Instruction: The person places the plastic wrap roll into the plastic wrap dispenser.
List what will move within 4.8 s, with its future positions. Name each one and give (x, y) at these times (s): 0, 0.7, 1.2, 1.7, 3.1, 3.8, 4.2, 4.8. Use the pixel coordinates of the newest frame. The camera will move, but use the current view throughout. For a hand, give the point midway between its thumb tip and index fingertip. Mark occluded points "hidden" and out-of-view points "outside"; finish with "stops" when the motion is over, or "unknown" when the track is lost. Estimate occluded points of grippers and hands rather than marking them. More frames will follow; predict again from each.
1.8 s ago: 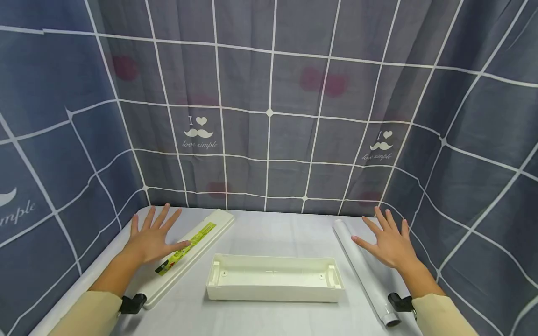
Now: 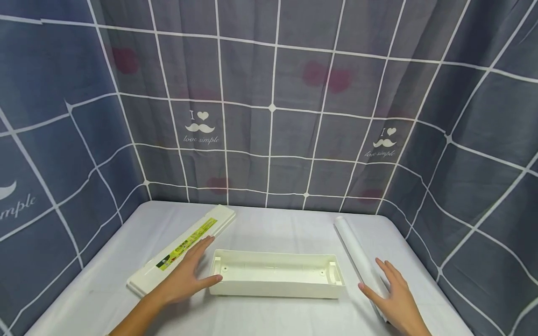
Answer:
white plastic wrap roll: (362, 262) (362, 262) (363, 263) (363, 263) (361, 262) (353, 253) (346, 250) (336, 245)
left hand: (215, 259) (217, 268) stops
right hand: (369, 275) (375, 286) (376, 287) (376, 287) (375, 286) (370, 278) (364, 274) (357, 267)

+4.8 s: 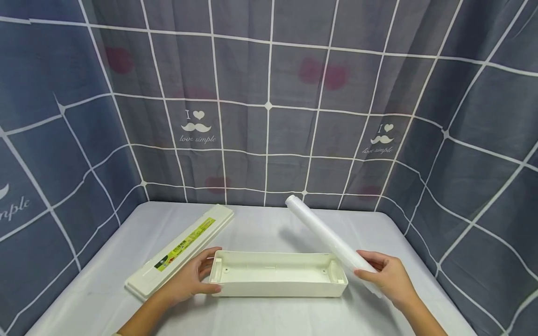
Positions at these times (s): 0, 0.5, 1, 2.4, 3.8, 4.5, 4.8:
white plastic wrap roll: (334, 243) (319, 241) (306, 246) (284, 263) (275, 269) stops
right hand: (355, 264) (347, 265) (340, 266) (322, 267) (309, 272) stops

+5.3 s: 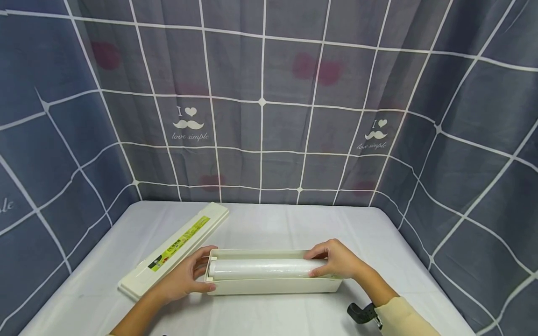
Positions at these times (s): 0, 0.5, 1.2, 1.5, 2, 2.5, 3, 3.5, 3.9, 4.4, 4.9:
right hand: (305, 272) (305, 271) (318, 263) (325, 261) (333, 262) (333, 264) (331, 266) stops

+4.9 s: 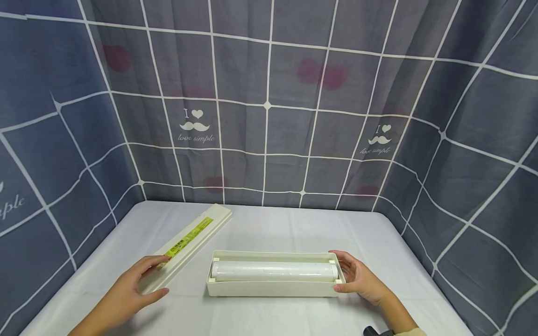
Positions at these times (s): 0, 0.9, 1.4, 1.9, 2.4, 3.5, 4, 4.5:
left hand: (166, 278) (148, 281) (143, 283) (142, 284) (144, 284) (144, 282) (144, 279) (144, 278)

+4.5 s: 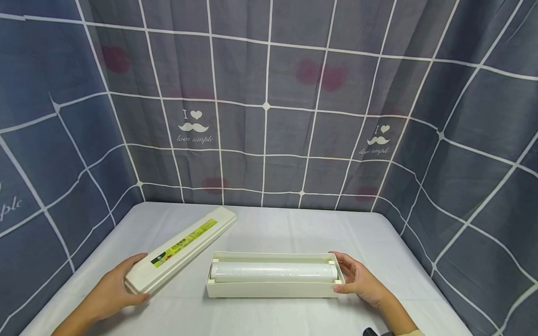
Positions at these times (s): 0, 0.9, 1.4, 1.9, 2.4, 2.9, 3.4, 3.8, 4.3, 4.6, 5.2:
white dispenser lid with green label: (182, 247) (185, 243) (195, 235) (210, 230) (223, 226) (238, 227) (247, 231) (251, 234) (259, 241) (262, 245) (265, 251)
left hand: (143, 279) (147, 271) (156, 263) (165, 259) (175, 252) (188, 248) (195, 248) (198, 249) (205, 253) (206, 256) (207, 257)
right hand: (332, 274) (331, 273) (331, 273) (331, 273) (331, 273) (332, 273) (332, 273) (333, 267) (326, 245) (322, 239) (319, 247)

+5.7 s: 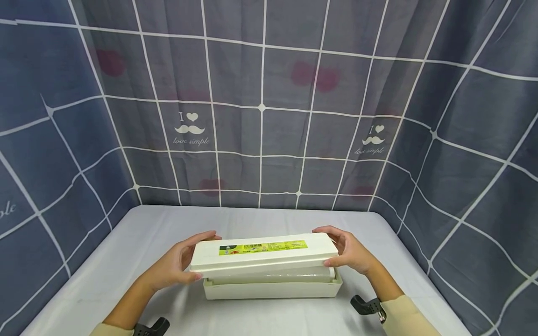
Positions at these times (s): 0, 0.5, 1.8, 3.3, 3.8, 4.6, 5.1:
white dispenser lid with green label: (264, 252) (269, 253) (273, 260) stops
left hand: (205, 256) (208, 258) (214, 264) (214, 268) (213, 268) (211, 273) (210, 272)
right hand: (318, 250) (324, 254) (328, 263) (326, 267) (326, 267) (328, 272) (329, 272)

